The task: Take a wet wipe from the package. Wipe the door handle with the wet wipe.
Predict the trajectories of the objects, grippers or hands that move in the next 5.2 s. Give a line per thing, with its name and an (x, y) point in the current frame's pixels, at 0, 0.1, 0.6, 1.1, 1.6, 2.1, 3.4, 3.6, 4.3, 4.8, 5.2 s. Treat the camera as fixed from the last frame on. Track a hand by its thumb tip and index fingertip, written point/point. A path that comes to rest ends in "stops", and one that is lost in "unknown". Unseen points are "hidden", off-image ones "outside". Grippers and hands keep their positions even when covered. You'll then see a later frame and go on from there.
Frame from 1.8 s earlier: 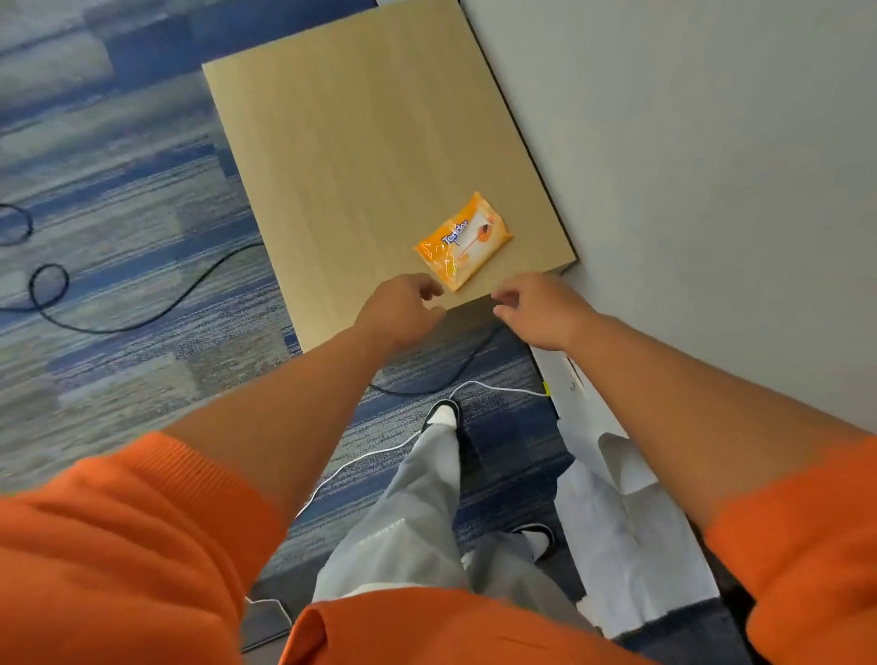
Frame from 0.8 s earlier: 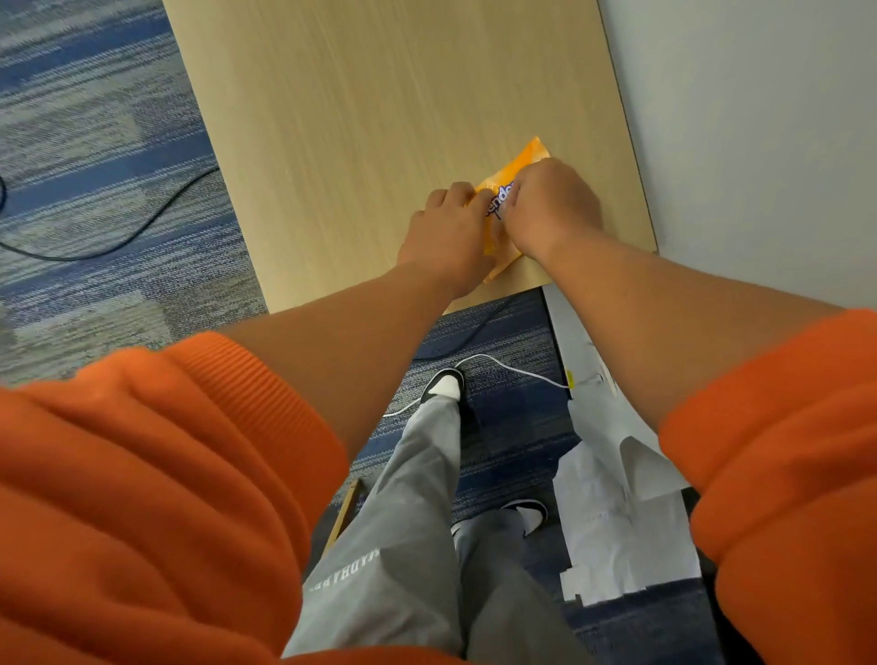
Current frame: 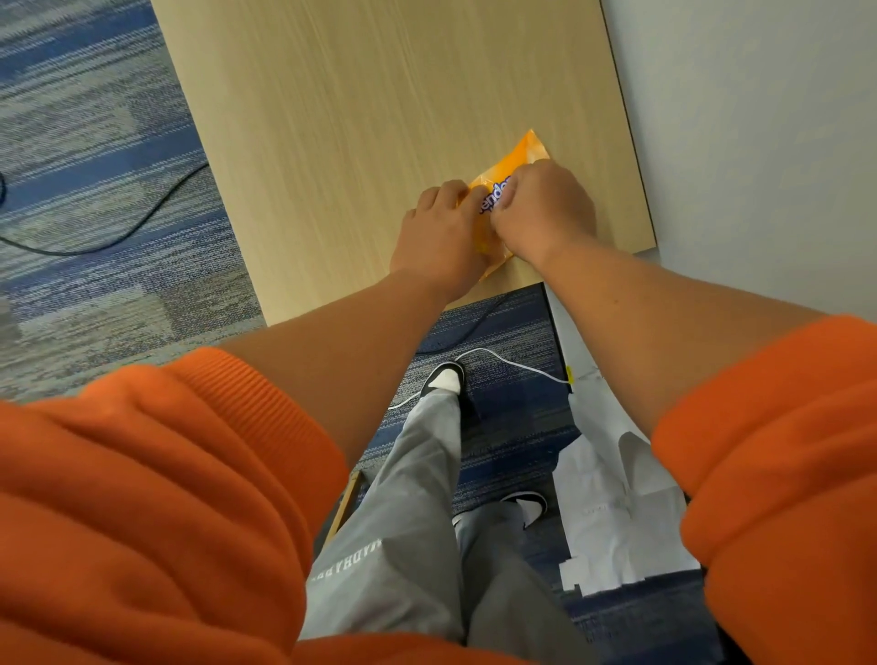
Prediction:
white wet wipe: hidden hidden hidden hidden (524, 183) (532, 161) (746, 616) outside outside outside outside
left hand: (498, 248)/(481, 189) (497, 251)/(480, 189) (496, 244)/(480, 187) (496, 248)/(480, 187) (493, 244)/(479, 186) (493, 246)/(479, 189) (750, 616)/(728, 624) outside outside outside outside
right hand: (504, 202)/(508, 199) (504, 202)/(508, 200) (502, 203)/(513, 197) (508, 200)/(513, 201) (499, 201)/(522, 167) (557, 139)/(559, 137) (783, 642)/(798, 596) outside outside outside outside

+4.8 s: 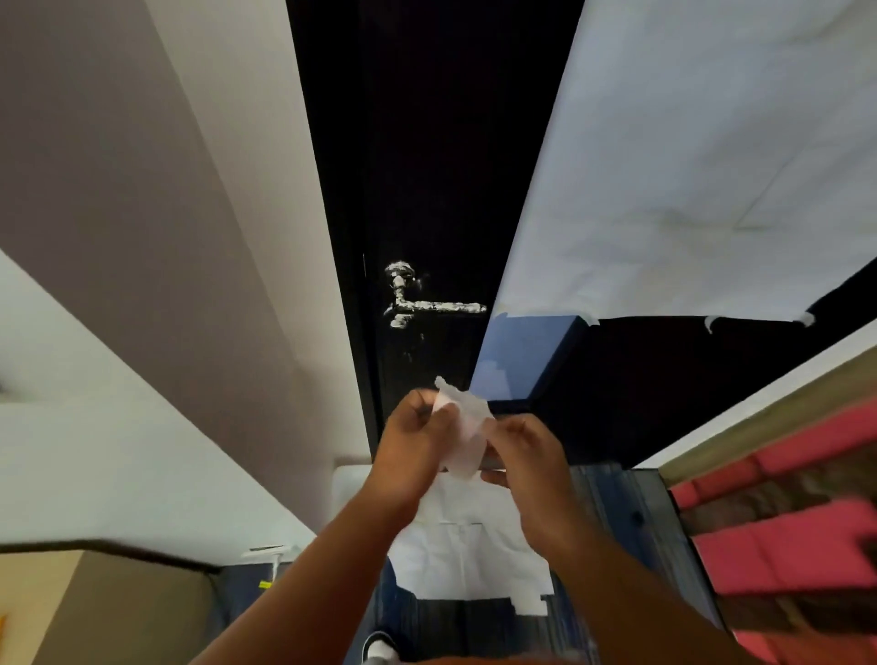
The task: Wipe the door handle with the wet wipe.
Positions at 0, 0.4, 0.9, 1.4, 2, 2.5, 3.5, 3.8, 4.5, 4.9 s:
white wet wipe: (463, 425) (480, 418) (527, 390) (539, 395) (547, 373) (507, 403) (491, 309) (471, 317) (462, 321) (469, 325)
left hand: (450, 402)/(455, 404) (481, 399)/(480, 400) (476, 378)/(489, 378) (487, 388)/(496, 380) (427, 362)/(427, 351) (492, 366)/(492, 367) (391, 298)/(400, 299) (390, 300)/(397, 299) (391, 305)/(400, 305) (391, 308)/(400, 305)
right hand: (490, 420)/(494, 426) (489, 412)/(509, 413) (570, 380)/(569, 383) (584, 364)/(568, 362) (561, 330)/(543, 332) (511, 356)/(507, 355) (516, 296)/(498, 289) (489, 308)/(481, 299) (475, 304)/(471, 298) (480, 310)/(479, 298)

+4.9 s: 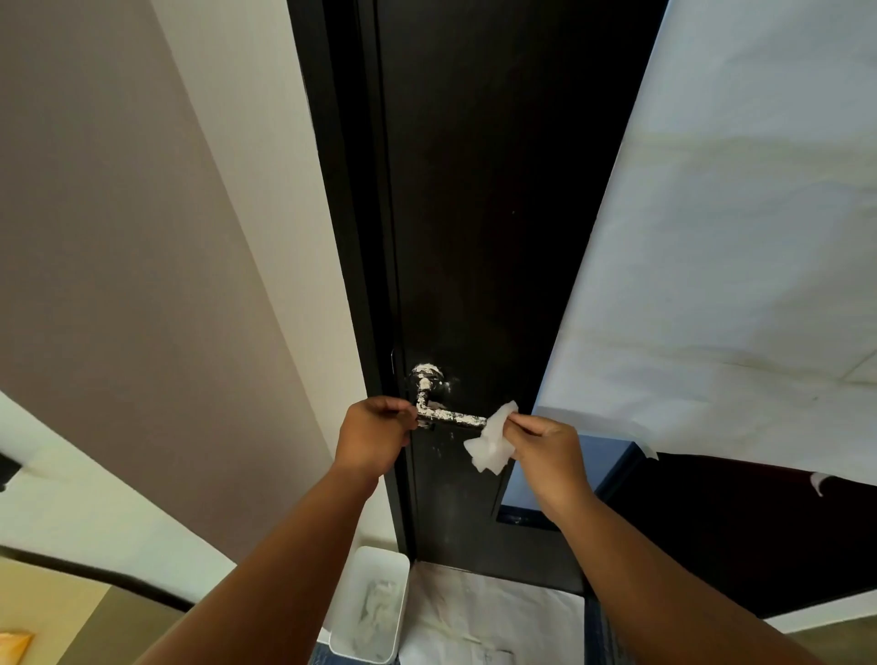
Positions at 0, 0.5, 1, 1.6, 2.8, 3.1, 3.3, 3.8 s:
white wet wipe: (492, 440) (494, 440) (498, 439) (485, 435) (475, 430) (486, 433) (480, 433) (474, 432)
right hand: (506, 427)/(507, 411) (503, 428)/(505, 411) (506, 423)/(502, 415) (488, 418)/(478, 420) (481, 425)/(476, 422) (484, 416)/(489, 431) (481, 422)/(479, 424) (477, 422)/(474, 417)

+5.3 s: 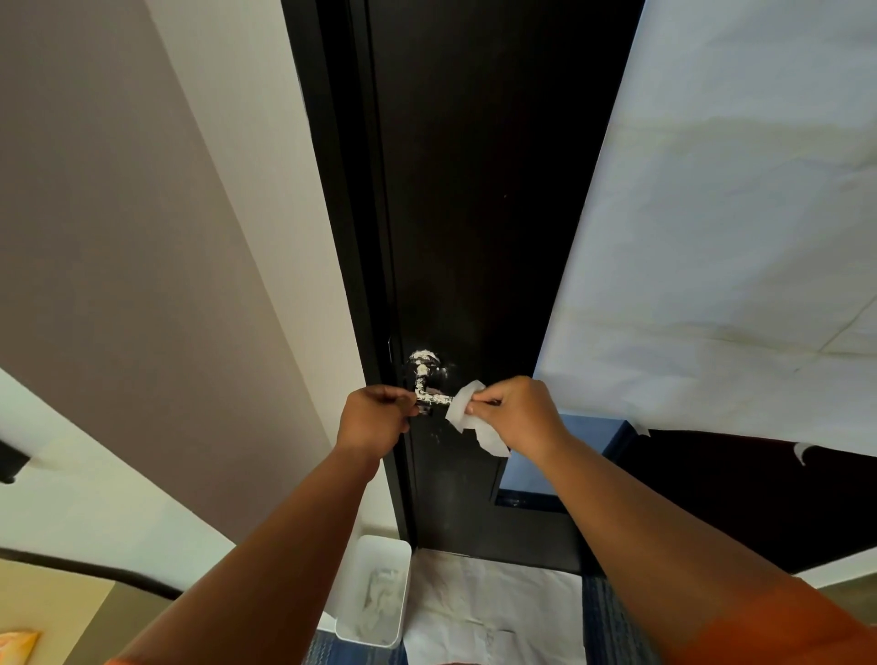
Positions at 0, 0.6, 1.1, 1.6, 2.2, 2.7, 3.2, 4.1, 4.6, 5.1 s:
white wet wipe: (471, 417) (488, 428) (486, 429) (516, 468) (484, 429) (496, 426) (457, 491) (425, 405) (427, 405) (428, 397)
left hand: (407, 396)/(415, 398) (408, 396)/(415, 397) (410, 396)/(414, 396) (404, 404)/(412, 415) (428, 440)/(434, 445) (420, 445)/(426, 447) (460, 450)/(464, 456) (405, 393)/(409, 388) (420, 386)/(416, 384) (419, 384)/(417, 383)
right hand: (470, 406)/(472, 400) (497, 403)/(495, 396) (484, 402)/(485, 397) (527, 444)/(537, 444) (495, 404)/(498, 399) (510, 413)/(511, 414) (465, 465)/(456, 458) (508, 407)/(497, 392) stops

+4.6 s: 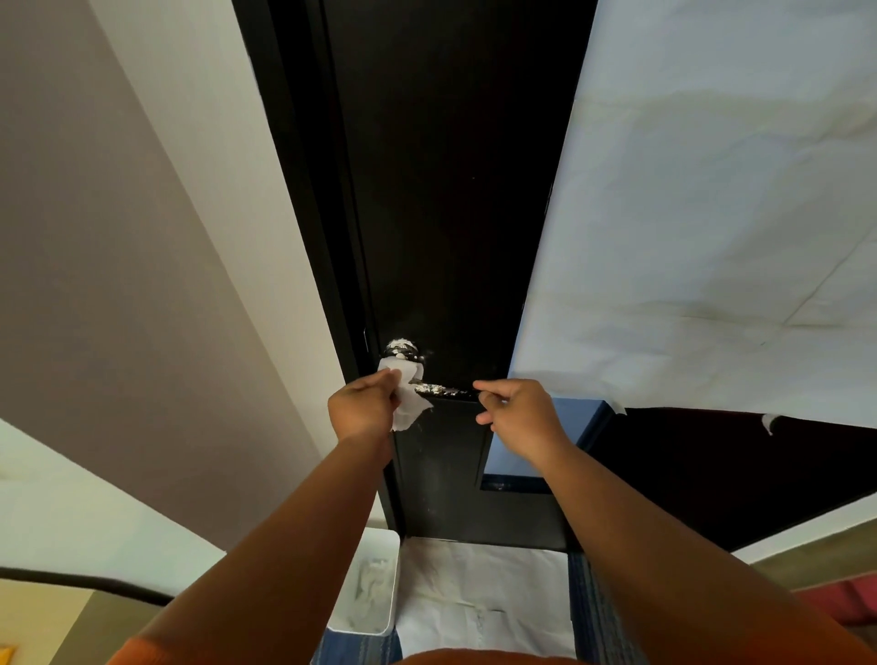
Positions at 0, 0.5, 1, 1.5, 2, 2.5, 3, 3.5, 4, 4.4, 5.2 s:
white wet wipe: (406, 394) (406, 386) (405, 391) (407, 393) (409, 392) (370, 432) (405, 404) (402, 385) (401, 384) (405, 386) (412, 390)
left hand: (397, 375)/(394, 373) (396, 374)/(394, 372) (392, 382)/(394, 387) (395, 378)/(394, 387) (403, 378)/(397, 380) (355, 419)/(354, 418) (394, 378)/(401, 381) (396, 376)/(408, 383) (395, 369)/(407, 382) (417, 371)/(417, 376) (402, 394)/(404, 403)

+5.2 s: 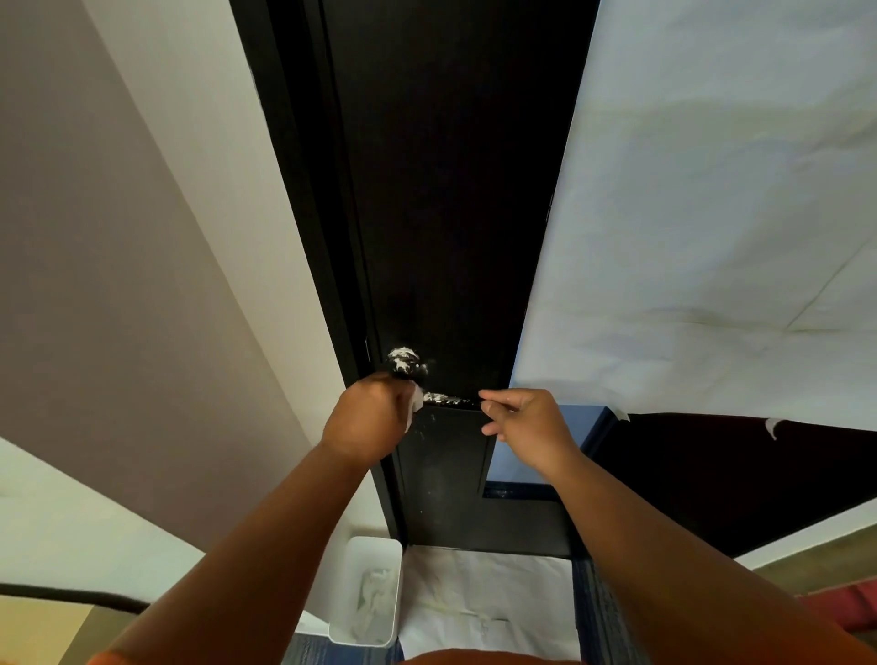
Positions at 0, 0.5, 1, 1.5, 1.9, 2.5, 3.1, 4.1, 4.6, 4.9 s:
white wet wipe: (414, 399) (415, 407) (415, 404) (404, 416) (419, 487) (440, 459) (477, 491) (482, 460) (545, 427) (473, 396)
left hand: (404, 404)/(406, 413) (408, 407)/(412, 410) (403, 392)/(406, 397) (396, 406)/(404, 397) (413, 463)/(422, 460) (413, 451)/(415, 436) (456, 508)/(455, 471) (419, 457)/(435, 457) (377, 399)/(386, 397) (387, 387)/(394, 391)
right hand: (486, 403)/(478, 391) (486, 405)/(479, 391) (486, 405)/(480, 392) (489, 407)/(483, 390) (471, 484)/(465, 456) (483, 454)/(481, 452) (515, 441)/(505, 446) (541, 452)/(531, 450) (536, 386)/(538, 386) (460, 411)/(464, 409)

